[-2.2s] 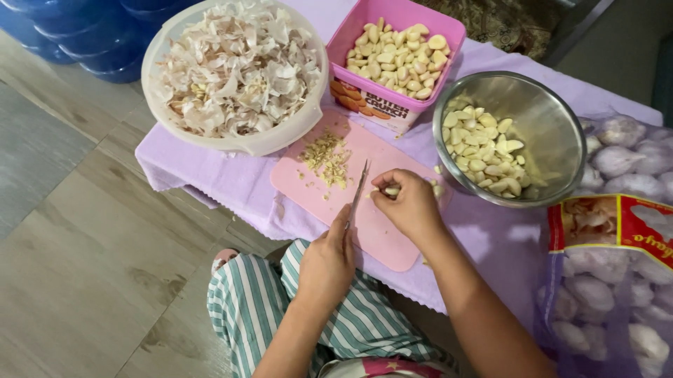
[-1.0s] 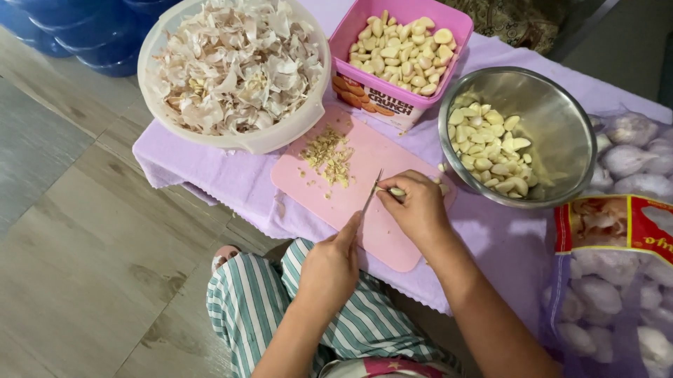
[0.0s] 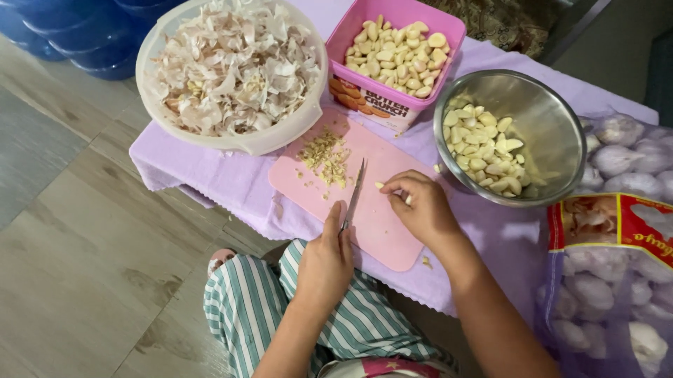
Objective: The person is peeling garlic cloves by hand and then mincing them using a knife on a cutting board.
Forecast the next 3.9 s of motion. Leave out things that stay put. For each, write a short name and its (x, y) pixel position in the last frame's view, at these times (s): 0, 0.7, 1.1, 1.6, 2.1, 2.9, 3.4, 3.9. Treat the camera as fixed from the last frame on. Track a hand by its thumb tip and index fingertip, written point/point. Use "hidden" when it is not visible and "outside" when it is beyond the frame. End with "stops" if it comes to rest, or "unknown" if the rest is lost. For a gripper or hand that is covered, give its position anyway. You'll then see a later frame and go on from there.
small paring knife: (354, 191) (355, 192) (358, 196) (366, 199) (363, 198) (358, 197) stops
left hand: (347, 234)/(340, 204) (348, 234)/(343, 206) (348, 237)/(351, 210) (352, 240)/(357, 215) (348, 241)/(353, 216) (349, 235)/(341, 203) (351, 239)/(342, 209) (349, 239)/(342, 211)
right hand: (388, 196)/(381, 189) (378, 187)/(375, 173) (379, 194)/(378, 188) (372, 196)/(371, 187) (375, 194)/(373, 186) (402, 88)/(393, 91) (427, 207)/(416, 183) (431, 212)/(430, 196)

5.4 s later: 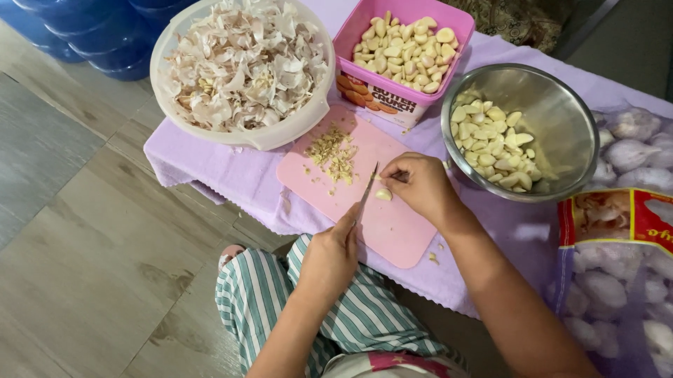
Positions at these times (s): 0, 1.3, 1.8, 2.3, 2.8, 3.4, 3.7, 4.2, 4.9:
peeled garlic clove: (384, 194) (384, 194) (381, 193) (378, 191) (380, 185) (403, 205) (391, 212) (397, 197) hidden
left hand: (354, 232)/(359, 206) (357, 235)/(361, 205) (355, 225)/(352, 194) (356, 226)/(358, 202) (357, 231)/(361, 206) (356, 227)/(342, 196) (357, 226)/(344, 197) (357, 227)/(349, 200) (357, 231)/(350, 204)
right hand: (386, 181)/(382, 175) (384, 182)/(380, 166) (392, 199)/(372, 196) (379, 196)/(374, 186) (380, 189)/(378, 180) (406, 211)/(398, 200) (392, 185)/(387, 184) (392, 214)/(392, 201) (460, 167)/(479, 117)

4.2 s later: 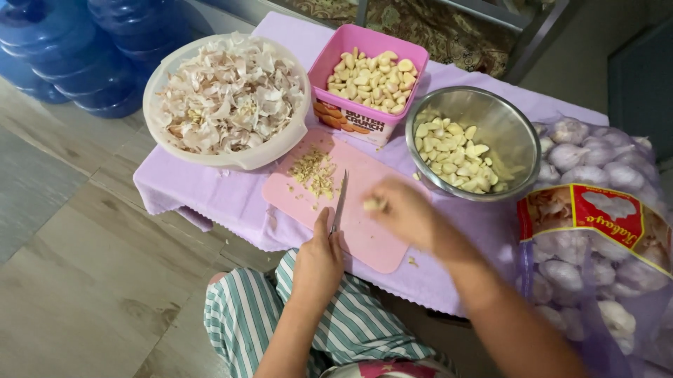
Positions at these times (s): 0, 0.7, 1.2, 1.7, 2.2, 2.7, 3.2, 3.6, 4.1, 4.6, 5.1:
small paring knife: (340, 201) (342, 203) (342, 202) (342, 200) (341, 200) (343, 199) (344, 199) (344, 198) (346, 200) (363, 191) (359, 172)
handful of peeled garlic cloves: hidden hidden (464, 140) (463, 135) (464, 136) (459, 137) (478, 136) (415, 160) (374, 186) (386, 191) (389, 189)
left hand: (339, 236)/(330, 212) (339, 239)/(331, 215) (342, 240)/(333, 216) (342, 236)/(330, 212) (335, 238)/(328, 213) (337, 239)/(332, 212) (339, 239)/(333, 214) (343, 237)/(334, 213) (346, 238)/(340, 216) (369, 230)/(355, 206) (361, 206)/(352, 183)
right hand: (369, 221)/(369, 209) (427, 176)/(439, 132) (423, 162)/(451, 137) (433, 163)/(446, 126) (434, 165)/(446, 130) (443, 162)/(444, 126) (461, 138)/(457, 121) (402, 170)/(395, 140) (370, 201)/(367, 184) (393, 213)/(384, 175) (407, 211)/(400, 165)

